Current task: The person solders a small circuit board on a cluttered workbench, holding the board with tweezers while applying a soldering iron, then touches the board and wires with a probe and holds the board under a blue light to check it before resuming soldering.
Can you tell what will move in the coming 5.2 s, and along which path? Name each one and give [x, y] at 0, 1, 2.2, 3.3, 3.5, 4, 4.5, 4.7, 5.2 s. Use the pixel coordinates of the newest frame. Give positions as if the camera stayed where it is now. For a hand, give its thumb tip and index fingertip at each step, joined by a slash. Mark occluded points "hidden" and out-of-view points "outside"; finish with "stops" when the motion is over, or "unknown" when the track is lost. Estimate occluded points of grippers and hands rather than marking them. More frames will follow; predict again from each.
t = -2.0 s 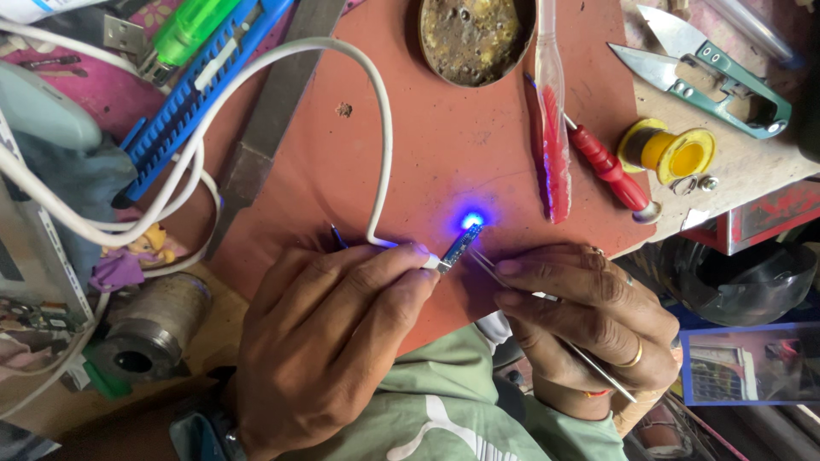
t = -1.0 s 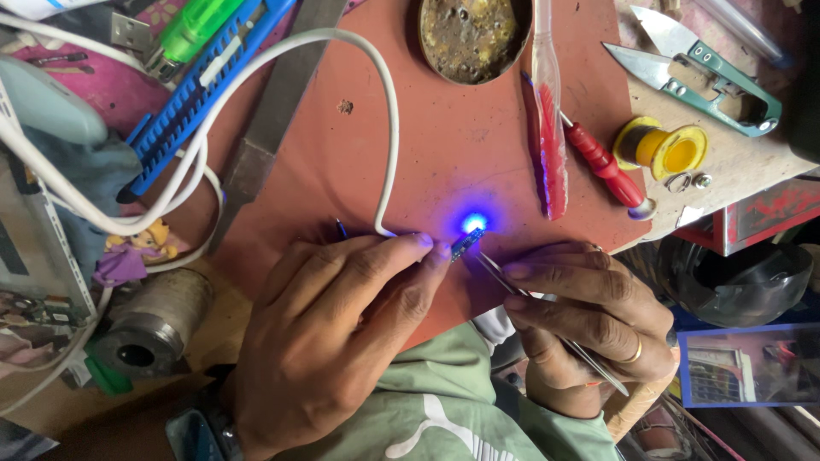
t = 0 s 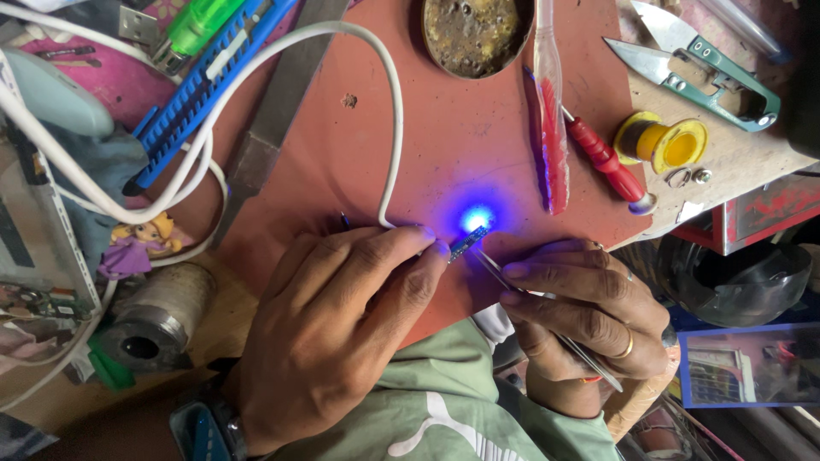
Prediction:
small blue circuit board: [468, 242] [466, 241] [467, 240] [461, 255] [456, 249] [443, 229] [441, 219] stops
metal tweezers: [548, 320] [549, 314] [547, 313] [570, 310] [558, 301] [660, 309] outside outside outside
white charging cable: [322, 27] [322, 24] [329, 22] [308, 27] [306, 27] [307, 11] [310, 0] stops
left hand: [417, 294]/[435, 242] [414, 295]/[432, 241] [416, 295]/[434, 243] [398, 287]/[433, 239] [399, 278]/[429, 233] [386, 251]/[422, 210] [396, 238]/[420, 204] stops
right hand: [505, 310]/[515, 292] [512, 299]/[526, 281] [510, 297]/[523, 283] [553, 296]/[562, 293] [534, 280]/[548, 280] [677, 262]/[717, 233] outside outside outside

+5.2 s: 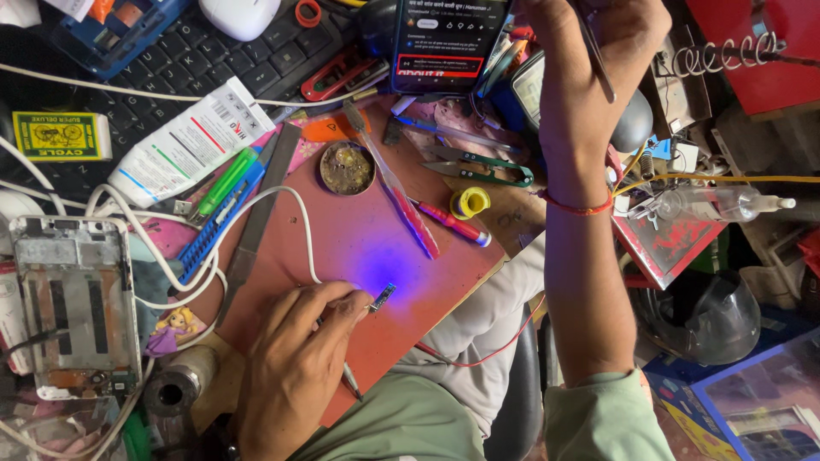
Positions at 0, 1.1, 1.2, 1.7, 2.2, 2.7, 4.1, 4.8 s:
small blue circuit board: [382, 298] [398, 301] [398, 300] [402, 310] [394, 319] [392, 316] [398, 295] [398, 293]
metal tweezers: [588, 38] [488, 330] [477, 340] [486, 355] [487, 355] [478, 353] [462, 343] [458, 342]
left hand: [354, 317]/[364, 288] [354, 350]/[375, 301] [359, 353]/[376, 302] [363, 362]/[374, 306] [354, 350]/[372, 302] [358, 337]/[370, 301] [362, 365]/[381, 295] [360, 363]/[379, 295]
right hand: outside [517, 356]/[519, 291] [467, 341]/[484, 307] [454, 343]/[480, 339] [456, 348]/[485, 342] [448, 340]/[472, 335] [433, 330]/[449, 320] [427, 330]/[442, 318]

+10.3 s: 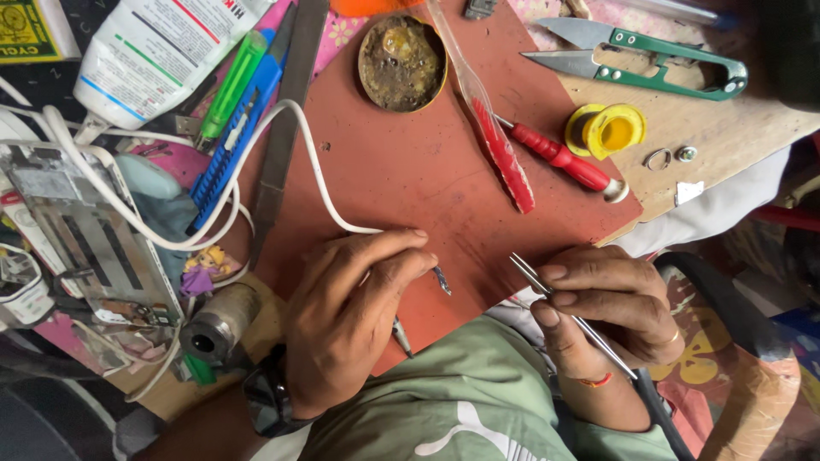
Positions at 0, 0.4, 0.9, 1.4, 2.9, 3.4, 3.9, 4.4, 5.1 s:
small blue circuit board: [441, 279] [443, 277] [464, 239] stops
metal tweezers: [574, 316] [569, 319] [546, 313] stops
white charging cable: [281, 105] [280, 108] [306, 92] stops
left hand: [413, 268]/[423, 250] [413, 267]/[423, 248] [416, 279]/[444, 240] [423, 281]/[446, 240] stops
right hand: [538, 301]/[573, 301] [532, 304]/[571, 306] [514, 286]/[541, 285] [507, 283]/[532, 281] stops

